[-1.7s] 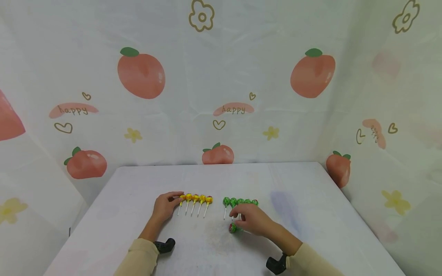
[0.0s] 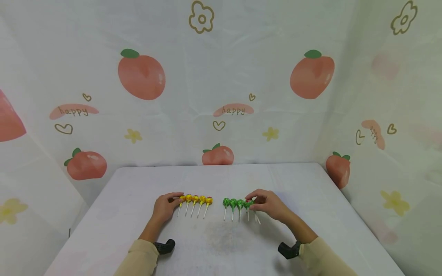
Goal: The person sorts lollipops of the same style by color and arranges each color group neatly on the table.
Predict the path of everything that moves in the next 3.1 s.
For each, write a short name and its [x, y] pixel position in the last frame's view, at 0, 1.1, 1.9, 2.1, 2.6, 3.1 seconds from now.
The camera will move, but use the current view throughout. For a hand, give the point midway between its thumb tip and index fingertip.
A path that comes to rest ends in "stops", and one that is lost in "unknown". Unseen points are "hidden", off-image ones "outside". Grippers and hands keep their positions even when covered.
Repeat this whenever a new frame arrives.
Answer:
green lollipop with white stick: [251, 205] [263, 205] stops
right hand: [246, 205] [261, 204] [260, 205] [260, 205] [260, 202] [261, 201]

